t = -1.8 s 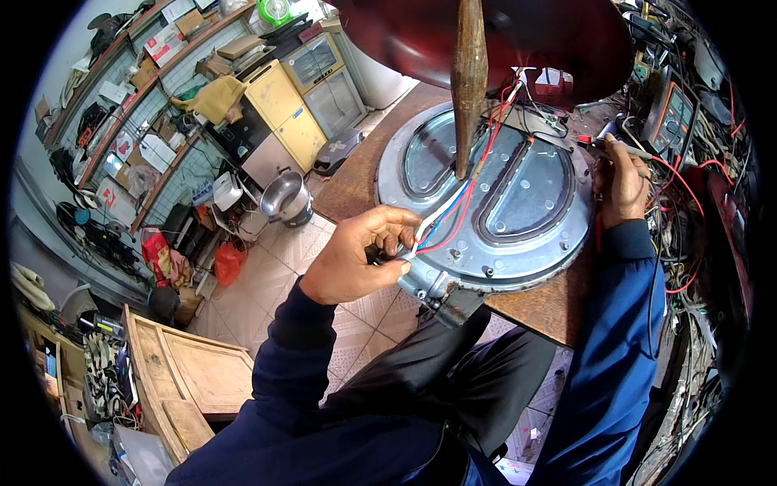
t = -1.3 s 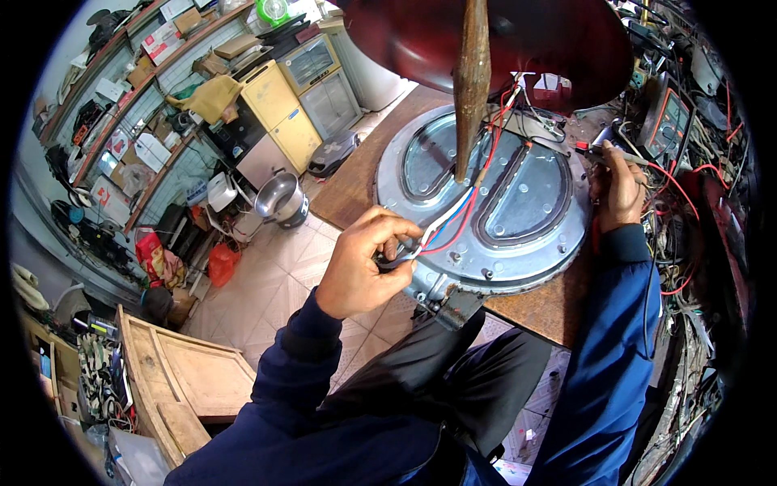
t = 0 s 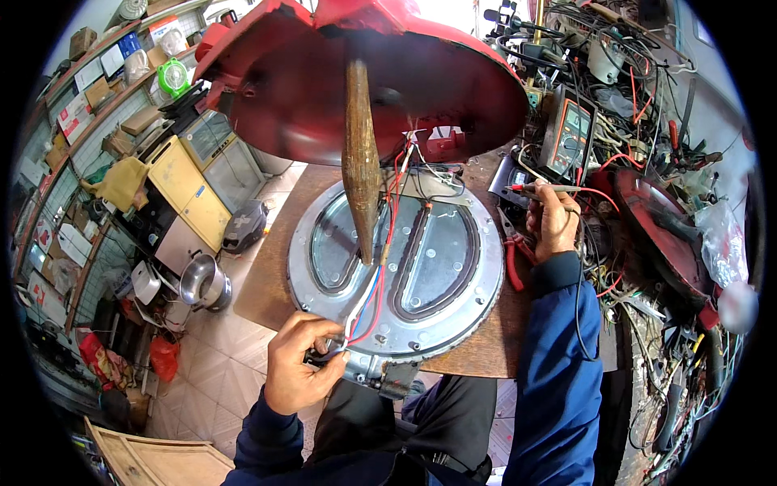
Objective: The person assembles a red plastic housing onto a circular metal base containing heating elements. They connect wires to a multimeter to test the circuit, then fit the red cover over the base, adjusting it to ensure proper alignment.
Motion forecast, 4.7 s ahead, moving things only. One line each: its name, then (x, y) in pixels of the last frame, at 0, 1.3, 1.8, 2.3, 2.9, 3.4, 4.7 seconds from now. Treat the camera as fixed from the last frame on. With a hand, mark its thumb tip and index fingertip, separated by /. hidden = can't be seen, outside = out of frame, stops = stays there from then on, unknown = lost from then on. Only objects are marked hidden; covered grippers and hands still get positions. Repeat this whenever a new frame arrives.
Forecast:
red plastic housing: (368, 85) (377, 82) (394, 85) (394, 81) (399, 86) (372, 206) (390, 234)
tapered wooden stick: (361, 160) (361, 160) (361, 160) (371, 166) (545, 140) (564, 213) (572, 247)
multimeter test probes: (541, 188) (522, 197) (532, 201) (506, 210) hidden hidden hidden
left hand: (343, 352)/(339, 328) (283, 50)/outside (298, 43)/(285, 15) (302, 44)/(303, 10) (285, 66)/(266, 52) (272, 297)/(273, 253) (292, 213)/(302, 206)
right hand: (540, 181)/(535, 190) (540, 187)/(536, 195) (569, 179)/(546, 194) (363, 186)/(385, 162) (488, 195)/(502, 152) (570, 235)/(583, 215) (490, 232)/(501, 212)

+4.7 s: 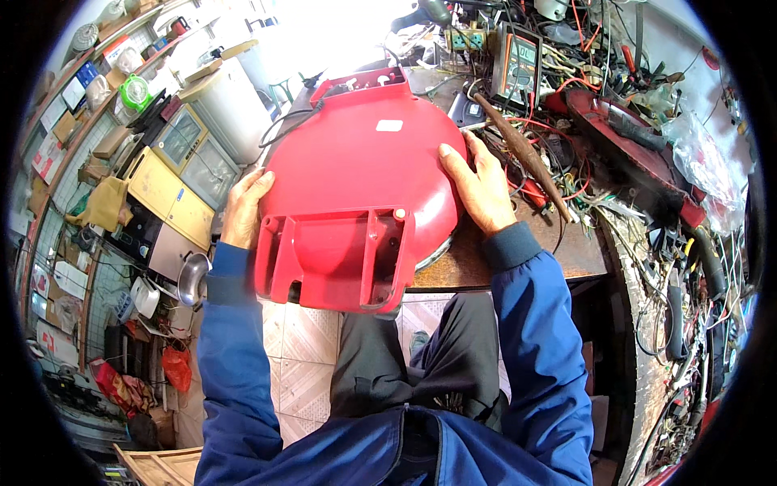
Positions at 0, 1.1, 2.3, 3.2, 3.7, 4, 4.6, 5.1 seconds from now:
red plastic housing: (362, 182) (365, 180) (358, 144) (351, 109) (357, 122) (355, 144) (361, 168) (355, 157)
round metal heating base: (432, 255) hidden (397, 207) (385, 160) (374, 182) (387, 201) (401, 240) (394, 239)
left hand: (267, 175)/(276, 169) (283, 267)/(254, 214) (273, 235)/(279, 187) (253, 188)/(266, 131) (251, 198)/(252, 138) (281, 232)/(243, 173) (295, 271)/(259, 226) (290, 259)/(260, 230)
right hand: (443, 150)/(454, 135) (472, 176)/(482, 149) (493, 224)/(507, 192) (466, 176)/(509, 103) (448, 139)/(464, 83) (443, 149)/(460, 89) (445, 170)/(450, 108) (447, 170)/(453, 110)

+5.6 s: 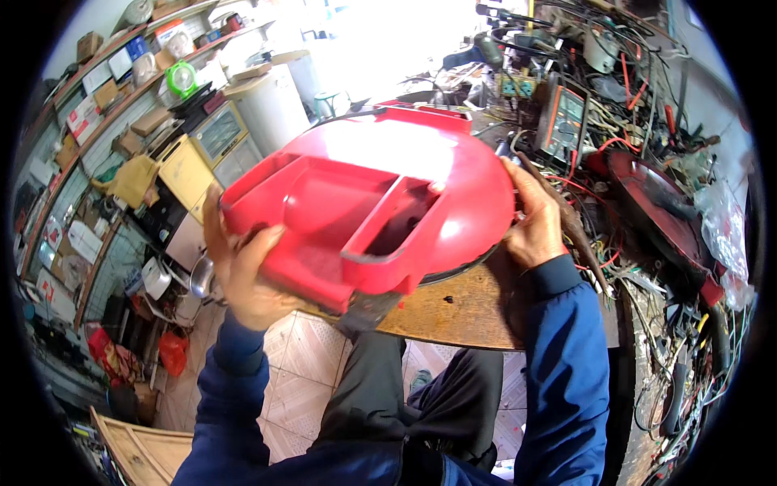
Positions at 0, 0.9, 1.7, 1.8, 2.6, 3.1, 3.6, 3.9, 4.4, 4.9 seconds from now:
red plastic housing: (382, 194) (379, 137) (382, 91) (388, 82) (408, 58) (414, 64) (410, 57) (407, 59) stops
round metal heating base: (395, 298) (395, 189) (386, 142) (390, 140) (391, 130) stops
left hand: (329, 277)/(277, 224) (306, 197)/(281, 144) (319, 162)/(291, 95) (315, 161)/(289, 94) (305, 141)/(287, 83) (301, 139)/(289, 86) (305, 140)/(288, 85) (298, 138)/(281, 85) (309, 145)/(293, 89) (311, 147)/(294, 89)
right hand: (489, 215)/(502, 158) (499, 185)/(505, 125) (489, 171)/(509, 119) (489, 169)/(508, 117) (484, 160)/(506, 112) (483, 157)/(504, 111) (484, 160)/(504, 111) (483, 159)/(502, 111) (485, 162)/(506, 112) (485, 162)/(509, 112)

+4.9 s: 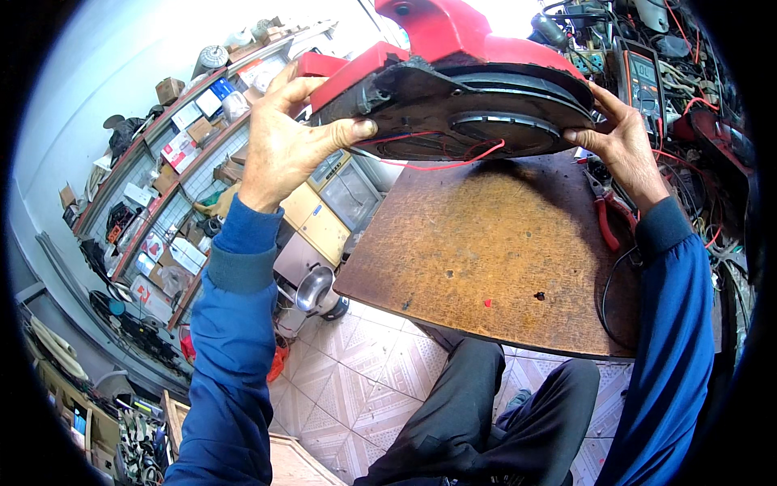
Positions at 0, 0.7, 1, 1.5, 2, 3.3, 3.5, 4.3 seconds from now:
red plastic housing: (452, 46) (453, 45) (453, 45) (453, 46) (452, 45) (436, 42) (438, 34) (442, 79)
round metal heating base: (455, 115) (457, 116) (456, 115) (455, 116) (456, 115) (465, 121) (468, 119) (460, 138)
left hand: (373, 134)/(351, 87) (370, 136)/(349, 88) (372, 138)/(349, 87) (367, 134)/(346, 88) (365, 135)/(343, 88) (341, 123)/(330, 89) (335, 128)/(325, 91) (366, 181)/(332, 121)

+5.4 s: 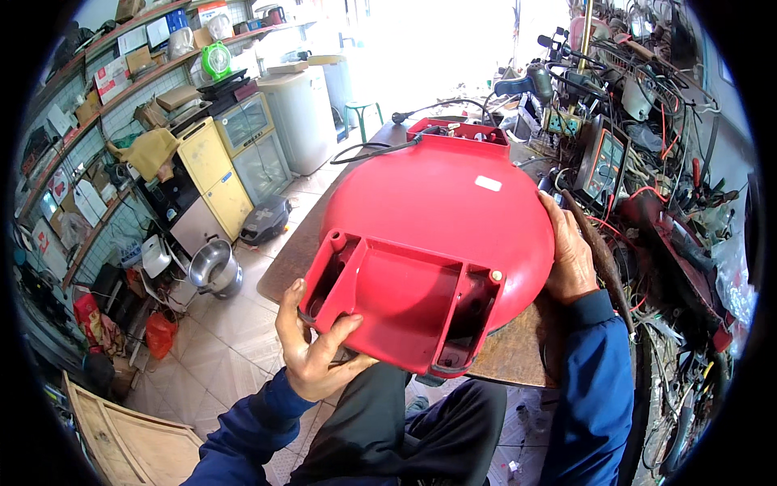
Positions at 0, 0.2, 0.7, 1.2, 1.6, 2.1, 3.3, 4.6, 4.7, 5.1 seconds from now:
red plastic housing: (435, 237) (434, 236) (427, 228) (440, 119) (455, 82) (465, 79) (481, 67) (467, 74) stops
round metal heating base: (430, 380) (424, 378) (427, 354) (476, 202) (486, 170) (497, 168) (500, 165) (502, 174) stops
left hand: (371, 352)/(353, 322) (371, 355)/(352, 322) (362, 327)/(332, 278) (349, 203)/(310, 129) (372, 167)/(334, 101) (359, 154)/(323, 88) (341, 137)/(313, 77) (367, 152)/(336, 87) stops
right hand: (529, 251)/(543, 193) (529, 249)/(544, 192) (530, 243)/(550, 183) (534, 202)/(556, 152) (534, 180)/(552, 133) stops

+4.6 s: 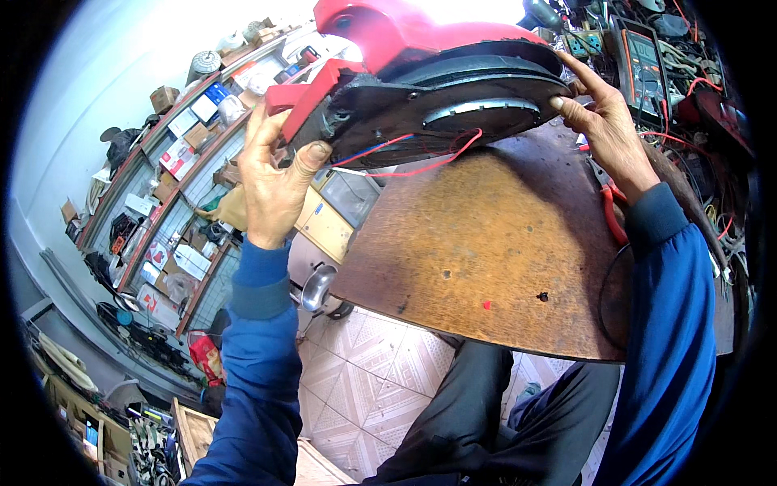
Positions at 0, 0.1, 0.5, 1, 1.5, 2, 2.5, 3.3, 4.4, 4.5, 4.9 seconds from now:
red plastic housing: (407, 39) (407, 37) (407, 39) (406, 40) (406, 41) (406, 43) (415, 107) (456, 196) (445, 197) (439, 190) (425, 187)
round metal heating base: (437, 112) (437, 110) (435, 112) (434, 113) (434, 115) (435, 116) (439, 160) (444, 325) (411, 310) stops
left hand: (334, 147)/(308, 107) (334, 148)/(308, 108) (333, 152)/(307, 109) (336, 153)/(306, 110) (336, 156)/(305, 111) (335, 159)/(309, 112) (361, 221)/(313, 168) (439, 324)/(395, 285) (385, 287)/(338, 239) (370, 275)/(331, 232) (337, 242)/(316, 209)
right hand: (554, 102)/(551, 53) (554, 102)/(553, 53) (554, 103)/(554, 55) (554, 105)/(555, 55) (555, 104)/(554, 55) (556, 106)/(554, 55) (562, 137)/(559, 73) (569, 181)/(562, 108) (571, 174)/(560, 111) (571, 171)/(559, 108) (567, 168)/(557, 102)

